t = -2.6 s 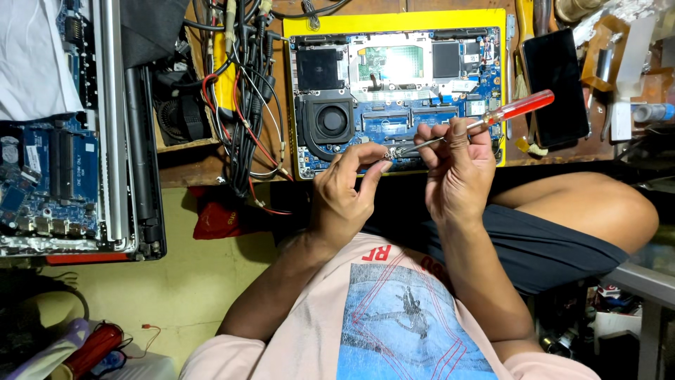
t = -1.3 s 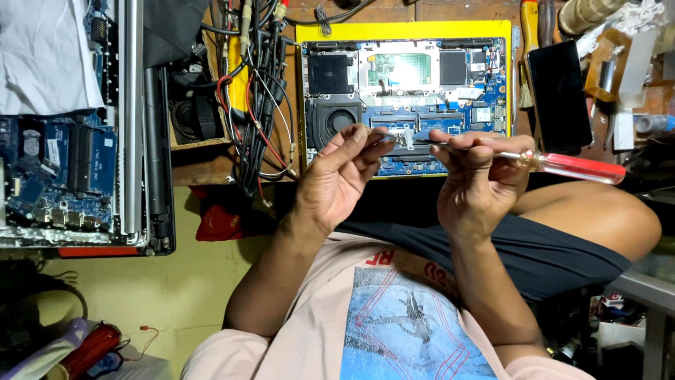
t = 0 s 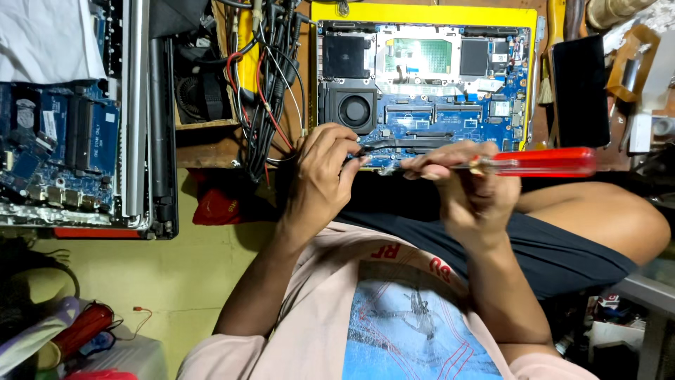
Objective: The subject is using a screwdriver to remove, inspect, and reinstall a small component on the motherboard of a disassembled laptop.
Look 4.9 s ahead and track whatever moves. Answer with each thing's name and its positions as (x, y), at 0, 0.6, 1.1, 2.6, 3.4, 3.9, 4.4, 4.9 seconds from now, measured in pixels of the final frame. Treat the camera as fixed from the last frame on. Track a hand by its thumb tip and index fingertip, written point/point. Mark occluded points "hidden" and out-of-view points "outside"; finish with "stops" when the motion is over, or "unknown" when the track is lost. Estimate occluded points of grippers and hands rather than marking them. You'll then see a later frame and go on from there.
red-handled screwdriver: (485, 165) (425, 151) (427, 149) (482, 130) (490, 138) (432, 145) (406, 167) (404, 159)
left hand: (362, 154)/(356, 152) (345, 161)/(353, 160) (350, 163)/(357, 158) (360, 162)/(356, 160) (355, 161)/(353, 146) (347, 161)/(352, 153) (345, 161)/(352, 147) (359, 172)/(356, 158)
right hand: (432, 168)/(446, 163) (377, 158)/(387, 154) (380, 154)/(392, 151) (448, 130)/(443, 138) (437, 133)/(443, 144) (392, 148)/(400, 156) (366, 167)/(382, 170) (360, 164)/(374, 144)

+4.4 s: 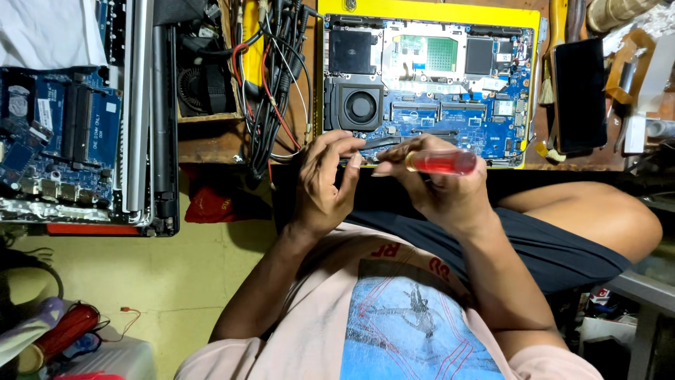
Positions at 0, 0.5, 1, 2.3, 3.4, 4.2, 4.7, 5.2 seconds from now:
red-handled screwdriver: (420, 161) (420, 153) (415, 157) (454, 166) (428, 165) (535, 90) (410, 130) (407, 117)
left hand: (355, 156)/(362, 142) (369, 167)/(366, 153) (346, 170)/(359, 144) (348, 173)/(329, 133) (350, 169)/(333, 134) (360, 163)/(363, 154) (372, 157)/(370, 148) (359, 162)/(363, 157)
right hand: (378, 161)/(395, 165) (375, 158)/(390, 138) (393, 168)/(481, 121) (422, 147)/(507, 181) (430, 191)/(433, 158) (497, 112)/(452, 125) (390, 177)/(399, 157) (385, 159)/(394, 158)

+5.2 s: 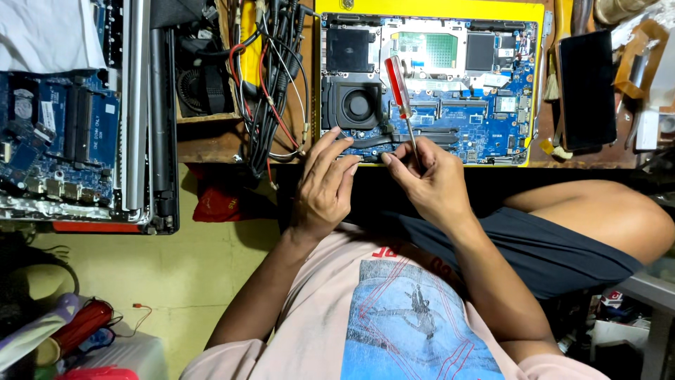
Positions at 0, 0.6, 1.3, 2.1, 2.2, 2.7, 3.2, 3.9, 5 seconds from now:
red-handled screwdriver: (406, 116) (395, 128) (398, 105) (407, 134) (403, 139) (394, 147) (372, 169) (376, 166) (378, 160)
left hand: (356, 162)/(360, 157) (358, 165)/(363, 162) (356, 164)/(362, 155) (364, 166)/(371, 155) (365, 166)/(373, 155) (379, 171)/(384, 155) (382, 173)/(389, 151) stops
right hand: (385, 159)/(393, 157) (381, 178)/(389, 179) (382, 146)/(390, 150) (396, 163)/(396, 149) (397, 162)/(395, 152) (397, 164)/(392, 152) (397, 184)/(387, 153) (396, 187)/(391, 151) (399, 182)/(394, 147)

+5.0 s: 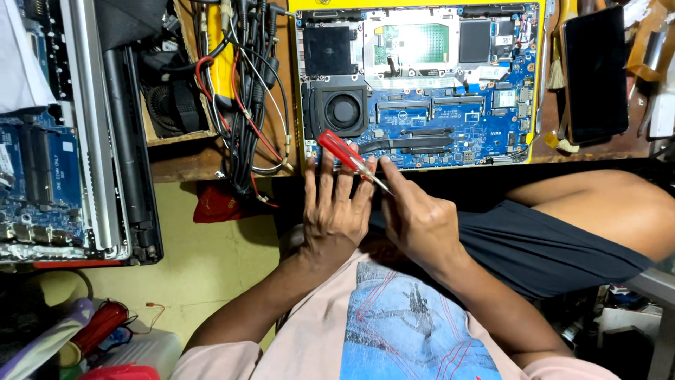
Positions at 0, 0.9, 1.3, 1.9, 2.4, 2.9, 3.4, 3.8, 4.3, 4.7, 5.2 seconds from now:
red-handled screwdriver: (365, 172) (381, 181) (366, 181) (363, 175) (356, 164) (434, 140) (548, 105) (534, 121) (516, 142) (518, 153) (520, 169)
small silver metal bracket: hidden hidden hidden hidden hidden hidden hidden hidden (413, 160) (406, 144) (391, 135)
left hand: (370, 186)/(376, 158) (369, 190)/(370, 167) (365, 190)/(368, 171) (367, 185)/(372, 162) (363, 188)/(374, 159) (385, 191)/(382, 161) (392, 188)/(384, 159) (385, 186)/(386, 164) (411, 163)/(410, 157) (394, 135)/(398, 140) (377, 125)/(383, 127)
right hand: (388, 193)/(380, 157) (387, 198)/(388, 172) (379, 200)/(373, 169) (389, 197)/(380, 162) (387, 206)/(380, 167) (436, 172)/(423, 160) (523, 139)/(502, 125) (477, 136)/(470, 129) (453, 147)/(451, 145) (456, 146)/(454, 147) (458, 153)/(456, 153)

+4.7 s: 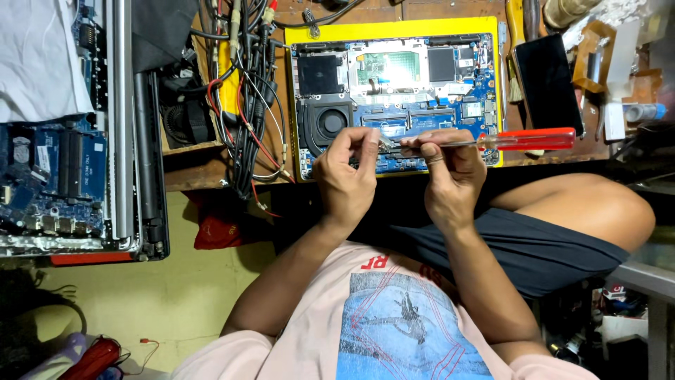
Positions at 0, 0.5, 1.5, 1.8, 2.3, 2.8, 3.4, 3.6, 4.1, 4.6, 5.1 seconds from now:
red-handled screwdriver: (478, 142) (481, 155) (384, 138) (366, 157) (361, 162) (365, 161) (409, 129) (543, 85) (504, 103) (499, 109) (496, 118)
small silver metal bracket: (384, 139) (373, 136) (364, 155) hidden hidden hidden hidden hidden hidden hidden hidden
left hand: (373, 131)/(377, 137) (360, 127)/(366, 130) (351, 142)/(359, 142) (330, 165)/(332, 165) (351, 187)/(355, 169) (356, 190)/(355, 167) (366, 192)/(371, 165) (359, 182)/(367, 162) (375, 192)/(369, 162) (378, 191)/(371, 163) (396, 153)/(393, 137)
right hand: (426, 140)/(426, 142) (429, 146)/(427, 147) (384, 145)/(379, 139) (379, 163)/(372, 159) (377, 168)/(371, 163) (381, 168)/(374, 164) (410, 143)/(401, 140) (510, 112)/(494, 110) (470, 108)/(467, 103) (465, 112)/(462, 109) (453, 121)/(452, 120)

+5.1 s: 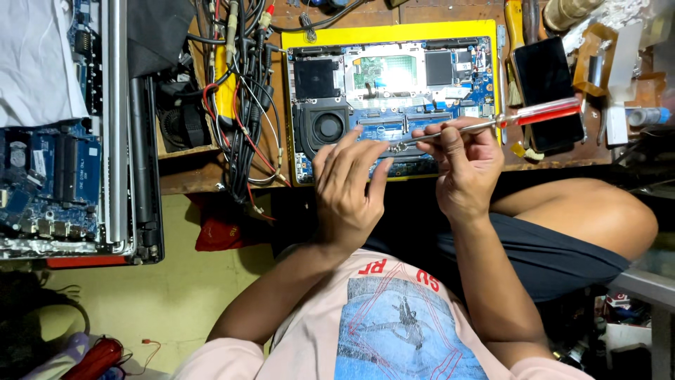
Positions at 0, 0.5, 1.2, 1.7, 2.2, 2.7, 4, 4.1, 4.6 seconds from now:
red-handled screwdriver: (494, 123) (489, 133) (511, 148) (510, 147) (513, 142) (524, 138) (470, 130) stops
left hand: (390, 159)/(387, 143) (402, 152)/(394, 153) (363, 128)/(372, 135) (362, 130)/(369, 132) (370, 133)/(374, 141) (363, 173)/(366, 157) (361, 195)/(365, 170) (361, 193)/(366, 166) (350, 195)/(368, 170)
right hand: (449, 127)/(449, 125) (438, 136)/(442, 137) (462, 136)/(467, 139) (463, 136)/(466, 139) (461, 132)/(466, 136) (474, 129)/(476, 132) (422, 140)/(425, 141) stops

